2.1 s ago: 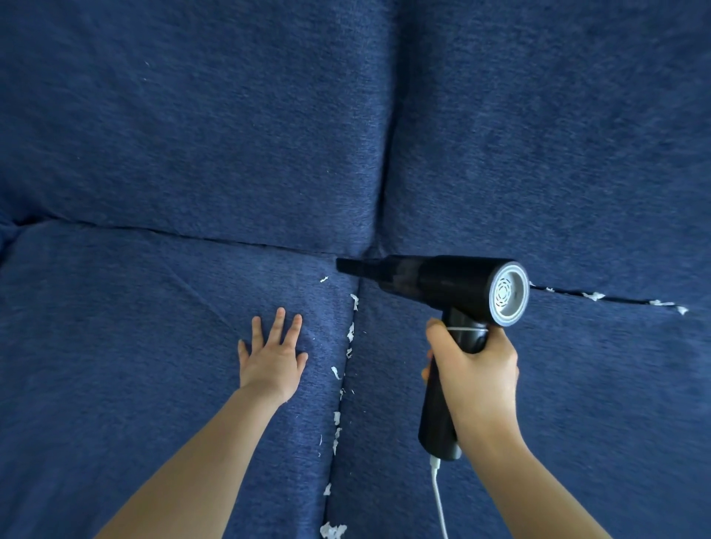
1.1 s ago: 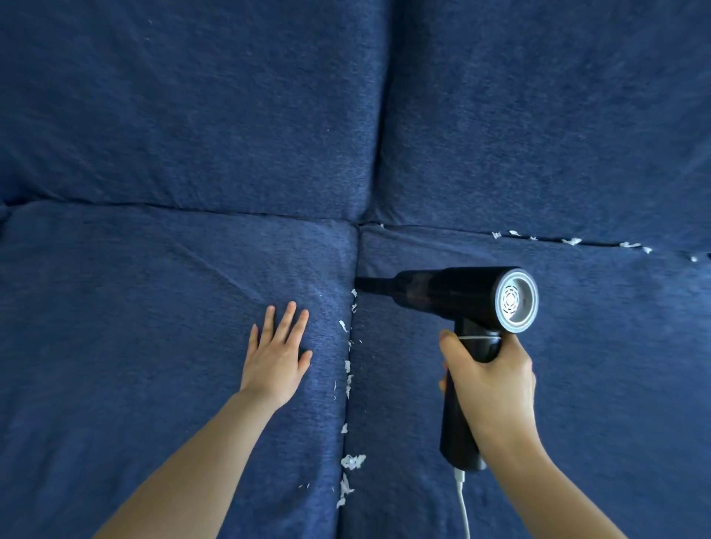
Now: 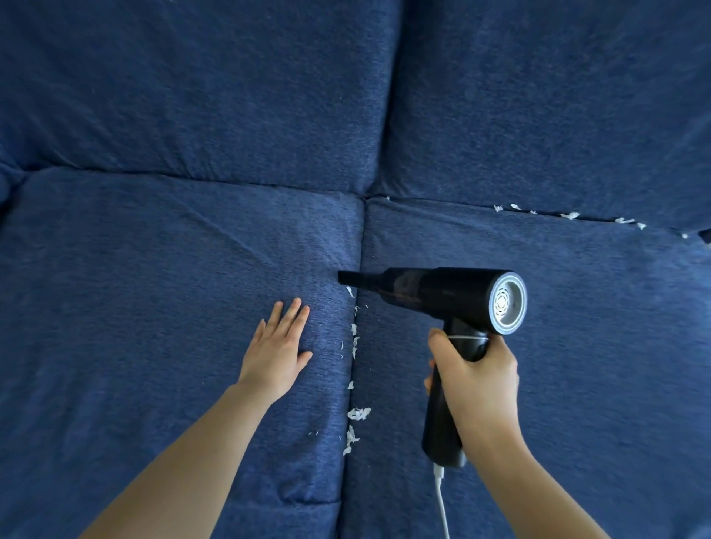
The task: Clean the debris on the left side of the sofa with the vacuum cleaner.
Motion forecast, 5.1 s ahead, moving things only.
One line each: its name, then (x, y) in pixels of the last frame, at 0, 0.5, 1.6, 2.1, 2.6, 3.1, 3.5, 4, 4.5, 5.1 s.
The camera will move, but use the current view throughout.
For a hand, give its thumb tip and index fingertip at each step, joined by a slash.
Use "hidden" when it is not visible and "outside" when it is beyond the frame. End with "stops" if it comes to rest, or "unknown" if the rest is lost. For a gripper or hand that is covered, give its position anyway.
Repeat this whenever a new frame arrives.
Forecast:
black handheld vacuum cleaner: (459, 300) (482, 329) (471, 357) (489, 377) (507, 420) (536, 499) outside outside outside outside
left hand: (310, 346)/(302, 301) (311, 361)/(298, 317) (306, 387)/(298, 346) (306, 402)/(303, 360) (297, 432)/(304, 390) (306, 457)/(298, 407) (306, 470)/(293, 419) stops
right hand: (431, 333)/(442, 345) (457, 366)/(468, 379) (443, 398)/(458, 411) (463, 419)/(476, 430) (481, 468)/(495, 476) outside outside outside outside outside

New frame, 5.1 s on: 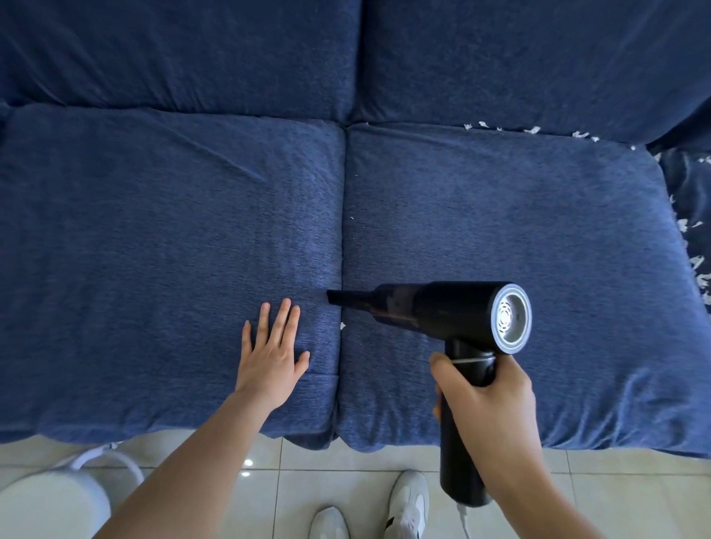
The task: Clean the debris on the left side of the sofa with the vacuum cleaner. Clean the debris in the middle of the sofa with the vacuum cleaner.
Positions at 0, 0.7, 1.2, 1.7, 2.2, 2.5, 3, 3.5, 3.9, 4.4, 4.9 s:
black handheld vacuum cleaner: (461, 317) (470, 325) (467, 218) (467, 160) (488, 153) (456, 111) (451, 63) (456, 55) (456, 56) (552, 74) (590, 83)
left hand: (306, 353)/(290, 308) (309, 350)/(299, 305) (332, 307)/(319, 267) (333, 293)/(321, 256) (341, 265)/(325, 230) (329, 268)/(327, 231) (332, 237)/(334, 200) (371, 214)/(366, 192) (377, 214)/(368, 198) (432, 209)/(401, 192) (456, 220)/(420, 210)
right hand: (430, 361)/(445, 372) (445, 370)/(459, 379) (449, 255)/(461, 263) (456, 197)/(467, 203) (473, 185)/(487, 193) (441, 140)/(452, 149) (436, 92)/(448, 100) (447, 80)/(460, 90) (449, 82)/(462, 89) (540, 102)/(553, 112) (582, 112)/(596, 116)

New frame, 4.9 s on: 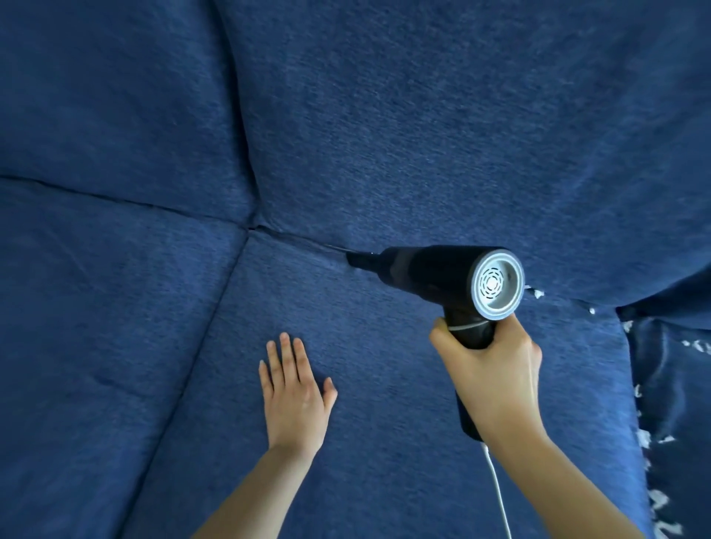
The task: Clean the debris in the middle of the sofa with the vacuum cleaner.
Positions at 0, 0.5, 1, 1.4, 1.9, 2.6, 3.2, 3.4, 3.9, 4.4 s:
black handheld vacuum cleaner: (453, 282) (524, 283) (557, 293) (508, 290) (570, 317) (579, 322) (623, 301) (600, 285) (565, 273) (581, 285)
left hand: (324, 380)/(293, 352) (360, 402)/(316, 365) (357, 385)/(314, 367) (360, 394)/(314, 360) unknown
right hand: (436, 321)/(459, 329) (507, 323)/(521, 337) (530, 336)/(546, 354) (489, 330)/(513, 342) (545, 360)/(562, 376) (563, 364)/(590, 376) (616, 348)/(645, 357) (602, 329)/(639, 329) (577, 313)/(613, 299) (599, 329)/(634, 314)

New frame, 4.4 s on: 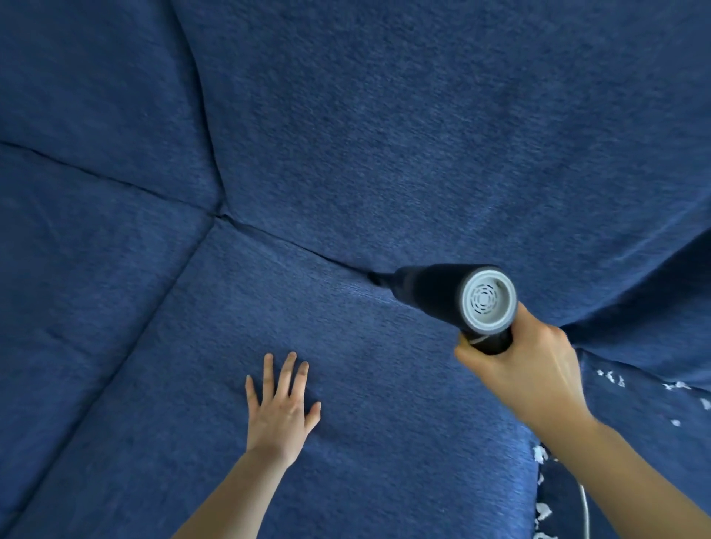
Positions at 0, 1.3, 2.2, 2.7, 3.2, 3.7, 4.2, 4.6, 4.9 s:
black handheld vacuum cleaner: (449, 297) (586, 343) (672, 382) (704, 392) outside outside outside outside outside
left hand: (320, 404)/(297, 381) (413, 350)/(411, 314) (475, 380)/(462, 337) (477, 380)/(464, 340) (508, 394)/(498, 354) (528, 401)/(525, 363) (529, 407)/(528, 371) (528, 440)/(533, 403) (527, 450)/(533, 413)
right hand: (456, 337)/(485, 327) (573, 385)/(607, 391) (658, 424)/(684, 429) (695, 430)/outside outside outside outside outside outside

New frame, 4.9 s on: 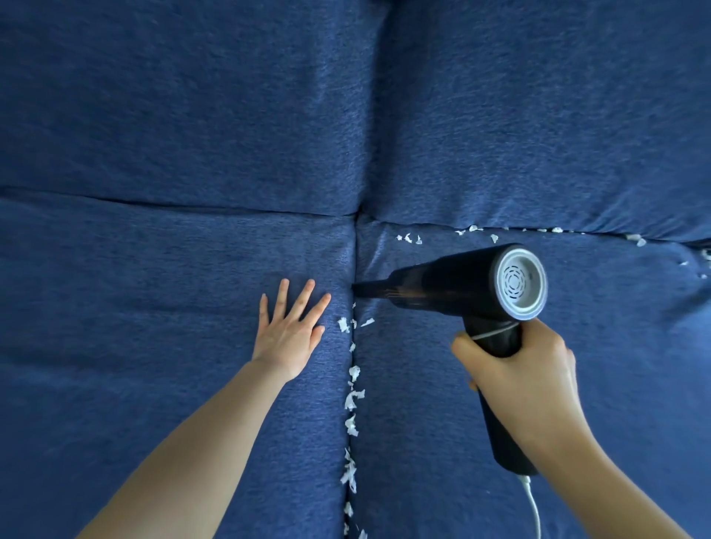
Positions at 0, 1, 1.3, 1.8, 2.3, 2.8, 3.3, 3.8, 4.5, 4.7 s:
black handheld vacuum cleaner: (477, 291) (516, 362) (498, 396) (508, 458) (526, 533) outside outside outside outside (492, 513)
left hand: (322, 323)/(325, 288) (325, 386)/(322, 342) (325, 409)/(322, 360) (325, 438)/(323, 385) (325, 458)/(324, 411) (315, 478)/(315, 432) (319, 489)/(320, 441) (318, 518)/(322, 467) (327, 488)/(327, 439) (331, 474)/(329, 426)
right hand: (459, 337)/(479, 349) (495, 411)/(517, 423) (483, 449)/(509, 465) (496, 517)/(522, 531) outside outside outside outside outside outside

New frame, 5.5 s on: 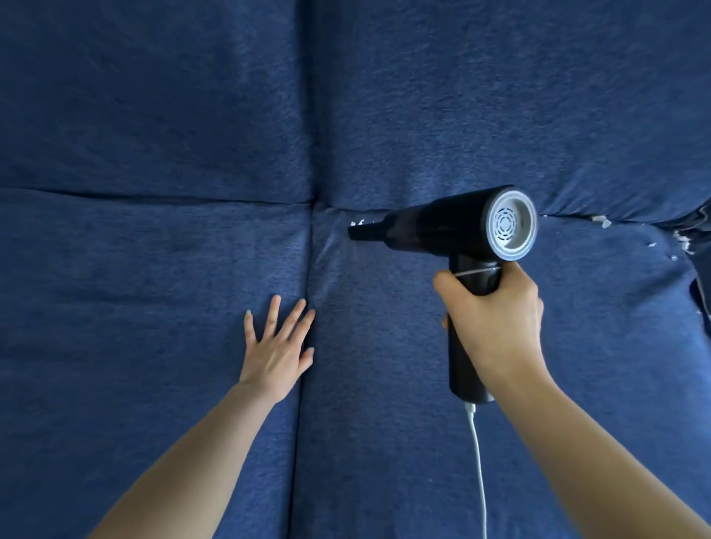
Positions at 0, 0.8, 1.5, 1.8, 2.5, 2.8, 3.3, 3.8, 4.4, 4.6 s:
black handheld vacuum cleaner: (467, 232) (512, 202) (582, 225) (564, 195) (624, 195) (634, 194) (641, 210) (646, 191) (648, 188) (684, 190)
left hand: (309, 350)/(307, 310) (379, 302)/(367, 261) (410, 312)/(397, 268) (422, 303)/(409, 261) (442, 292)/(416, 258) (442, 291)/(416, 258) (439, 294)/(417, 260) (438, 297)/(423, 260) (452, 301)/(441, 267) (465, 297)/(455, 262)
right hand: (445, 274)/(459, 284) (491, 242)/(504, 256) (552, 268)/(568, 280) (542, 236)/(557, 244) (607, 233)/(619, 243) (614, 235)/(630, 245) (624, 251)/(636, 265) (629, 230)/(644, 242) (635, 225)/(659, 236) (668, 229)/(697, 239)

